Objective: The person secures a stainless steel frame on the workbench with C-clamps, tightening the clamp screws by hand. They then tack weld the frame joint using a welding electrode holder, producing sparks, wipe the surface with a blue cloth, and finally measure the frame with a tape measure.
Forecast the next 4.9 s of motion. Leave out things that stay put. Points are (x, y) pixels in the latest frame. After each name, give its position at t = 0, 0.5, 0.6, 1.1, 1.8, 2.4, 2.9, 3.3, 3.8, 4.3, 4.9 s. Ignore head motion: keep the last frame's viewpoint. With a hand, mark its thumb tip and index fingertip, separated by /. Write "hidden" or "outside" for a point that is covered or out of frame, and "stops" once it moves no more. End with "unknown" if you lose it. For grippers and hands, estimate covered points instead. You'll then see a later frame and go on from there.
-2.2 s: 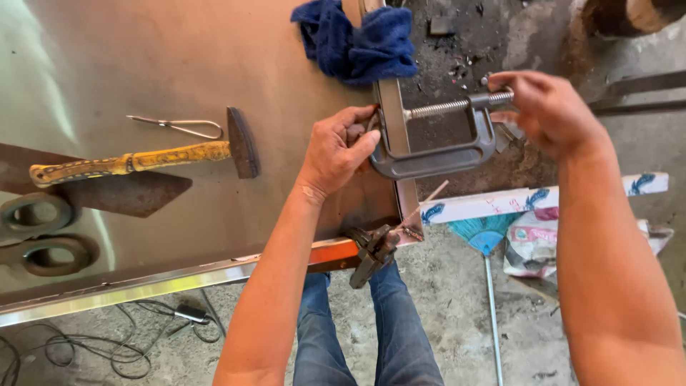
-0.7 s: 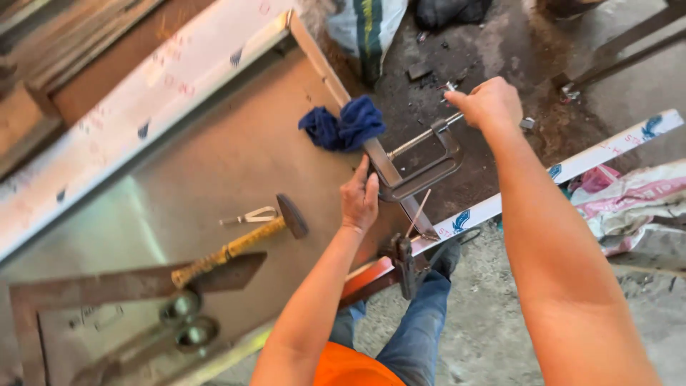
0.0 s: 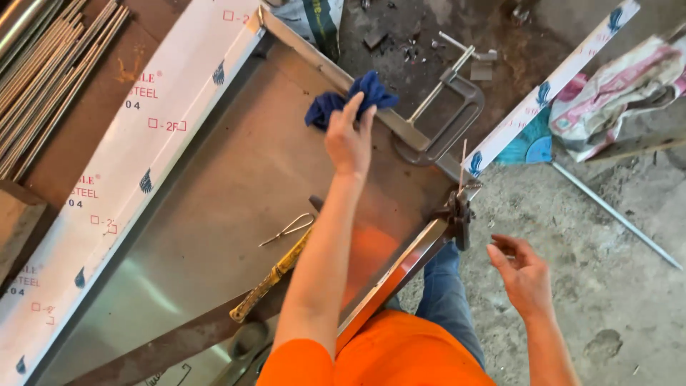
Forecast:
dark blue cloth: (352, 102) (315, 110) (294, 116) (296, 117) (292, 137) (292, 137) (292, 137) (292, 137) (292, 137) (292, 137) (366, 141)
black welding electrode holder: (460, 218) (461, 224) (460, 226) (462, 228) (429, 226) (406, 224) (408, 219) (405, 216) (410, 218) (422, 228) (456, 260)
left hand: (370, 109)/(356, 95) (322, 124)/(318, 130) (302, 126)/(299, 134) (307, 133)/(299, 137) (336, 172)/(327, 161) (365, 239)/(390, 227) (362, 230)/(380, 214) (364, 229)/(383, 218) (369, 229)/(389, 226) (373, 231)/(384, 228) (371, 161)/(364, 145)
right hand: (492, 250)/(495, 240) (455, 253)/(468, 238) (454, 253)/(467, 240) (449, 251)/(461, 245) (430, 257)/(442, 238) (405, 257)/(422, 228) (406, 252)/(423, 226) (403, 247)/(419, 221) (406, 250)/(426, 224) (418, 261)/(433, 243) (445, 266)/(455, 248)

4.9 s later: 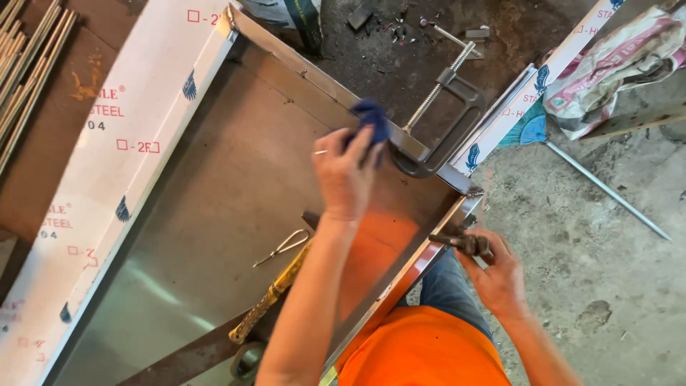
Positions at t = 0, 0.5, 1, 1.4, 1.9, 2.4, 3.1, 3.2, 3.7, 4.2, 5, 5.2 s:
grey metal C-clamp: (454, 136) (454, 136) (454, 136) (454, 136) (454, 136) (454, 137) (450, 128) (448, 127) (433, 104) (429, 101) (427, 98) (425, 97)
dark blue cloth: (369, 121) (400, 118) (398, 117) (377, 116) (288, 157) stops
black welding electrode holder: (472, 246) (477, 227) (478, 234) (464, 238) (457, 234) stops
left hand: (377, 145)/(369, 127) (398, 142)/(395, 129) (396, 142)/(393, 131) (366, 134)/(361, 121) (393, 165)/(391, 167) (401, 151)/(406, 156) (394, 144)/(401, 148) (393, 141)/(400, 145) (377, 125)/(384, 131) stops
right hand: (460, 252)/(471, 233) (468, 248)/(476, 233) (466, 252)/(477, 237) (459, 254)/(470, 239) (488, 236)/(483, 217) (417, 54)/(443, 35) (486, 41)/(470, 8) (474, 47)/(463, 26) (438, 17)/outside (435, 16)/(442, 7) (462, 20)/(445, 3) (448, 10)/(440, 6)

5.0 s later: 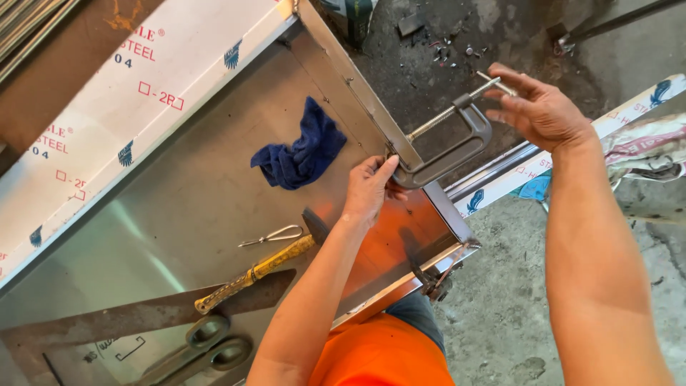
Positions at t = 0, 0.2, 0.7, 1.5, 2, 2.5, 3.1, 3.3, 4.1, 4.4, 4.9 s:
grey metal C-clamp: (450, 159) (448, 157) (446, 157) (436, 167) stops
black welding electrode holder: (435, 282) (435, 282) (435, 282) (408, 286) (374, 239) (366, 227) (369, 226) (369, 226) (374, 231) (375, 231) (379, 236)
left hand: (392, 156)/(397, 165) (394, 157)/(400, 164) (391, 158)/(399, 164) (353, 232)/(358, 222) (341, 243)/(361, 249) (336, 231)/(359, 245) (336, 231)/(357, 249) (336, 231)/(358, 246) (339, 234)/(359, 252) (340, 234)/(361, 251) (347, 240)/(362, 254)
right hand: (505, 97)/(495, 74) (495, 80)/(489, 72) (468, 76)/(489, 82) (409, 296)/(416, 277) (370, 263)/(384, 241) (361, 249)/(376, 233) (362, 249)/(378, 234) (362, 250)/(379, 235) (367, 253)/(383, 236) (368, 253)/(384, 237) (373, 258)/(387, 242)

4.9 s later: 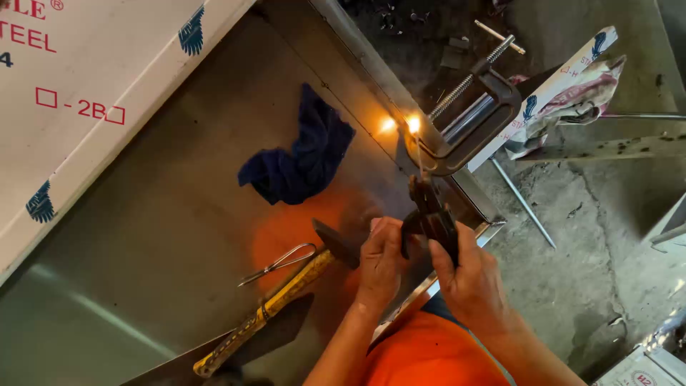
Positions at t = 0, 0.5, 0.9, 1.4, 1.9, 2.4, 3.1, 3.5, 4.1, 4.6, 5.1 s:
grey metal C-clamp: (480, 136) (480, 136) (480, 136) (480, 136) (480, 136) (480, 136) (471, 103) (457, 92) (465, 101) (476, 113) (480, 129)
dark blue cloth: (300, 157) (336, 135) (440, 117) (450, 109) (423, 93) (387, 109) (297, 154) stops
black welding electrode holder: (434, 218) (495, 277) (502, 277) (495, 281) (462, 267) (437, 275) (453, 264) stops
left hand: (398, 229)/(414, 241) (329, 162)/(329, 140) (449, 129)/(450, 113) (449, 113)/(449, 100) (418, 101)/(417, 88) (382, 124)/(377, 111) (397, 118)/(386, 100) (407, 111)/(405, 99) (408, 116)/(403, 100) (425, 129)/(407, 110) (429, 142)/(420, 133)
right hand: (434, 243)/(443, 222) (475, 284)/(488, 275) (479, 276)/(494, 262) (475, 278)/(489, 262) (451, 272)/(457, 250) (441, 275)/(435, 254) (548, 47)/(541, 43) outside/(485, 5) (493, 2)/outside (511, 23)/(495, 3) (520, 26)/(508, 22)

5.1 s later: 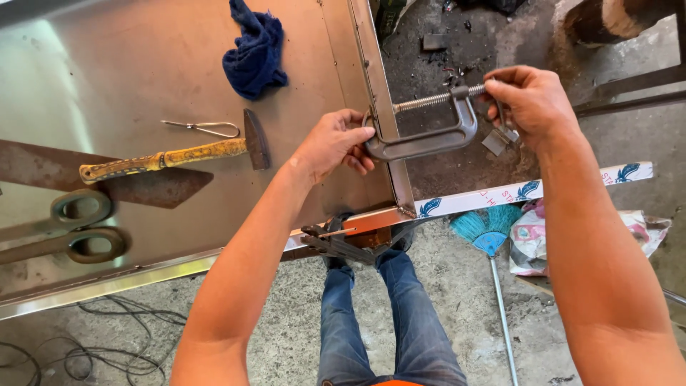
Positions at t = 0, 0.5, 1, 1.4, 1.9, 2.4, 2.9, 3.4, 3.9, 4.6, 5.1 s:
grey metal C-clamp: (423, 144) (424, 150) (420, 153) (422, 156) (423, 171) (423, 172) (421, 174) (423, 180) (421, 177) (423, 177) (417, 190)
left hand: (369, 123)/(373, 122) (369, 129)/(369, 139) (367, 128)/(370, 125) (370, 132)/(372, 127) (373, 144)/(372, 146) (373, 145)/(372, 150) (371, 145)/(370, 152) (372, 154)/(372, 158) (372, 154)/(371, 156) (373, 153)/(370, 163) (370, 149)/(364, 169)
right hand: (492, 78)/(487, 74) (494, 92)/(491, 90) (494, 117)/(496, 96) (486, 103)/(485, 98) (483, 136)/(481, 104) (483, 128)/(482, 111) (487, 130)/(487, 113) (487, 131)/(489, 122) (469, 113)/(459, 123) (481, 117)/(476, 125) (483, 146)/(481, 133)

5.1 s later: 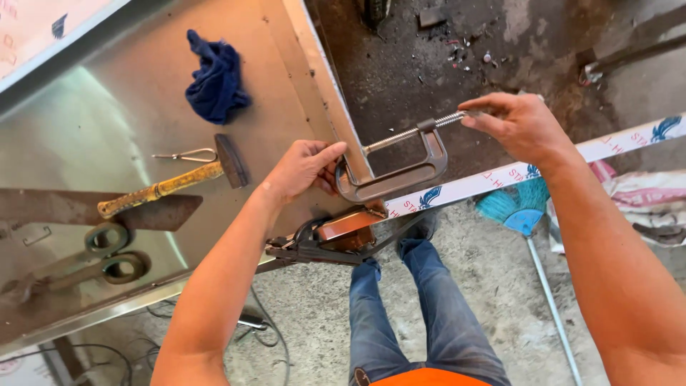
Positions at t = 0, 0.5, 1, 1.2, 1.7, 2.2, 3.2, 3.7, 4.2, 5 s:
grey metal C-clamp: (397, 180) (404, 181) (405, 182) (407, 182) (393, 206) stops
black welding electrode holder: (311, 252) (311, 252) (311, 252) (311, 252) (311, 252) (317, 264) (297, 301) (315, 323) (323, 310) (315, 247)
left hand: (339, 144)/(338, 165) (347, 145)/(348, 162) (352, 145)/(355, 163) (356, 146)/(356, 166) (314, 159)/(314, 141) (323, 186)/(332, 163) (321, 193)/(332, 174) (311, 232)/(345, 228) (323, 247)/(341, 231) (278, 233)/(310, 232)
right hand: (466, 124)/(465, 109) (462, 103)/(473, 117) (464, 100)/(477, 116) (468, 100)/(481, 114) (478, 177)/(448, 167) (329, 273)/(342, 257) (291, 321)/(312, 303) (306, 344)/(329, 325) (314, 333)/(331, 315) (307, 273)/(318, 260)

